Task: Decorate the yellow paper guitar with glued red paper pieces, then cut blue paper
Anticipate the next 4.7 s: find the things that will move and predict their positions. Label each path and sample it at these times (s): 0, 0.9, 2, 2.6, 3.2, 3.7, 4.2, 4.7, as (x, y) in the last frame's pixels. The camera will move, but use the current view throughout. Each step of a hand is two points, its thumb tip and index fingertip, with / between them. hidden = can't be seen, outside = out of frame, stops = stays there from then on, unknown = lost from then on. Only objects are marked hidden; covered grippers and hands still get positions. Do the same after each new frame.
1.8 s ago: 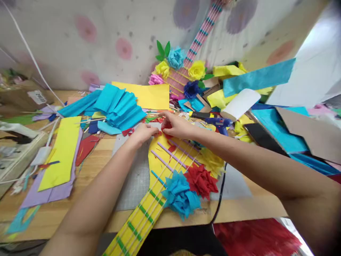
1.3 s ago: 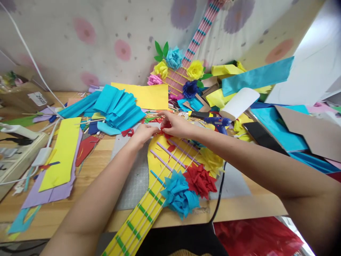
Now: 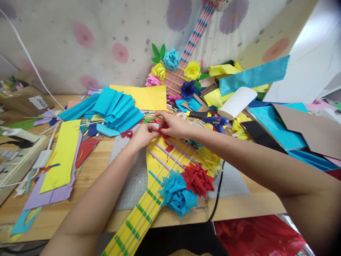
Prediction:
small red paper petal: hidden (165, 148) (166, 148) (170, 132) (173, 136) stops
left hand: (160, 135)/(158, 135) (144, 116)/(140, 111) (151, 128)/(151, 123) (174, 138)/(167, 130) (178, 137)/(168, 129) (177, 138)/(168, 129) (175, 142)/(168, 128) (174, 140)/(166, 127)
right hand: (164, 131)/(154, 118) (169, 149)/(164, 147) (167, 145)/(166, 144) (170, 130)/(171, 130) (176, 137)/(176, 131) stops

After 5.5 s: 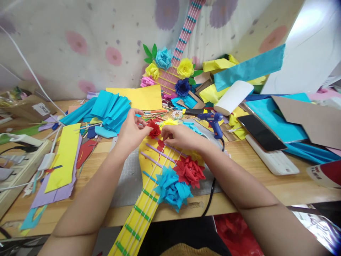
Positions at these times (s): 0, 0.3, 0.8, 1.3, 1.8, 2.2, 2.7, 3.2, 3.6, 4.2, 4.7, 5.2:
blue hot glue gun: (213, 118) (211, 118) (210, 119) (201, 103) (180, 117) (178, 119) (178, 118) (180, 116) (214, 103) (204, 121) stops
left hand: (148, 129)/(144, 116) (149, 130)/(146, 118) (150, 123)/(146, 116) (153, 127)/(150, 117) (153, 128)/(145, 119) (154, 128)/(144, 120) (154, 128)/(144, 119) (156, 128)/(146, 119) (145, 120)/(134, 113) (136, 131)/(131, 117) (130, 130)/(125, 118) (146, 132)/(143, 124)
right hand: (167, 142)/(163, 140) (179, 127)/(178, 124) (208, 126)/(209, 122) (193, 114)/(191, 111) (176, 127)/(176, 123) (174, 129)/(172, 122) (173, 127)/(173, 122) (174, 125)/(176, 120) (206, 108)/(207, 113) (204, 108)/(216, 94) (148, 141)/(143, 140) (156, 137)/(152, 139)

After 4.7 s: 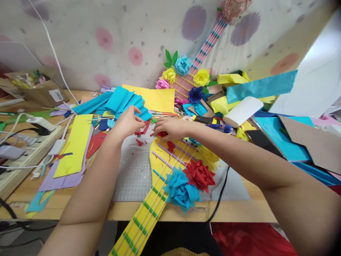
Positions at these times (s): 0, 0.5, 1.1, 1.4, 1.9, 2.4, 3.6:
left hand: (146, 127)/(142, 114) (160, 131)/(158, 123) (161, 134)/(159, 125) (162, 133)/(159, 125) (164, 130)/(159, 123) (156, 118)/(151, 114) (163, 127)/(161, 127)
right hand: (161, 140)/(156, 138) (171, 138)/(165, 139) (172, 138)/(166, 139) (173, 137)/(166, 139) (173, 137)/(167, 139) (176, 134)/(174, 136) (175, 141)/(174, 142)

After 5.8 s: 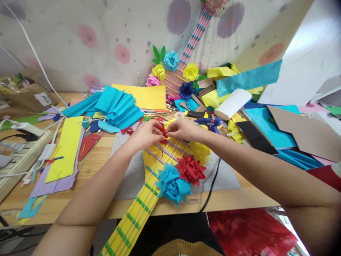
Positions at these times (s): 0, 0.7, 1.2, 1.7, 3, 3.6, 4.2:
left hand: (164, 138)/(163, 131) (166, 139)/(164, 131) (164, 138)/(166, 129) (163, 138)/(166, 128) (157, 138)/(163, 132) (164, 137)/(167, 129) (165, 126)/(163, 126)
right hand: (168, 135)/(167, 137) (166, 136)/(166, 130) (165, 135)/(166, 129) (166, 136)/(166, 130) (171, 132)/(169, 125) (167, 135)/(167, 128) (164, 131)/(162, 126)

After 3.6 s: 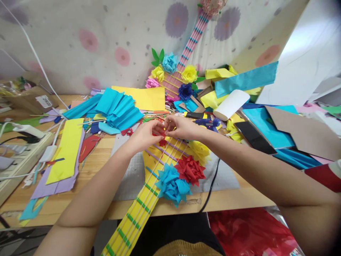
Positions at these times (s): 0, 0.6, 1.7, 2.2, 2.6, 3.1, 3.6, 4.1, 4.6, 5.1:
blue hot glue gun: (210, 123) (210, 123) (210, 123) (208, 104) (185, 120) (183, 121) (184, 119) (185, 120) (192, 117) (207, 125)
left hand: (163, 137)/(166, 130) (164, 127)/(162, 127) (157, 125)/(155, 124) (156, 125)/(154, 125) (157, 126)/(156, 126) (161, 127)/(158, 126) (161, 127)/(159, 127) (160, 127)/(158, 127) (158, 124)/(154, 124) (156, 121)/(154, 115)
right hand: (167, 136)/(166, 129) (164, 132)/(162, 127) (203, 129)/(208, 127) (202, 111)/(200, 115) (180, 128)/(181, 125) (180, 128)/(179, 125) (181, 126)/(180, 123) (181, 127)/(181, 124) (188, 124)/(188, 123) (202, 128)/(205, 133)

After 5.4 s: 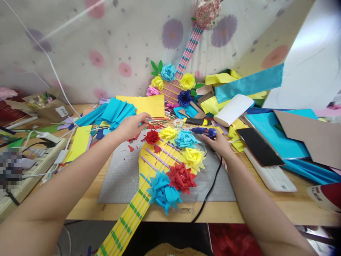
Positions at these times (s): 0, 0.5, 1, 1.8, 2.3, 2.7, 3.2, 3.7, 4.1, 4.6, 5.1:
left hand: (147, 126)/(151, 121) (156, 124)/(158, 126) (158, 125)/(159, 127) (154, 127)/(155, 132) (146, 129)/(158, 129) (145, 132)/(160, 130) (147, 128)/(159, 119) (158, 151)/(159, 146) (158, 150)/(159, 147) (157, 151)/(158, 149) (155, 151)/(154, 150)

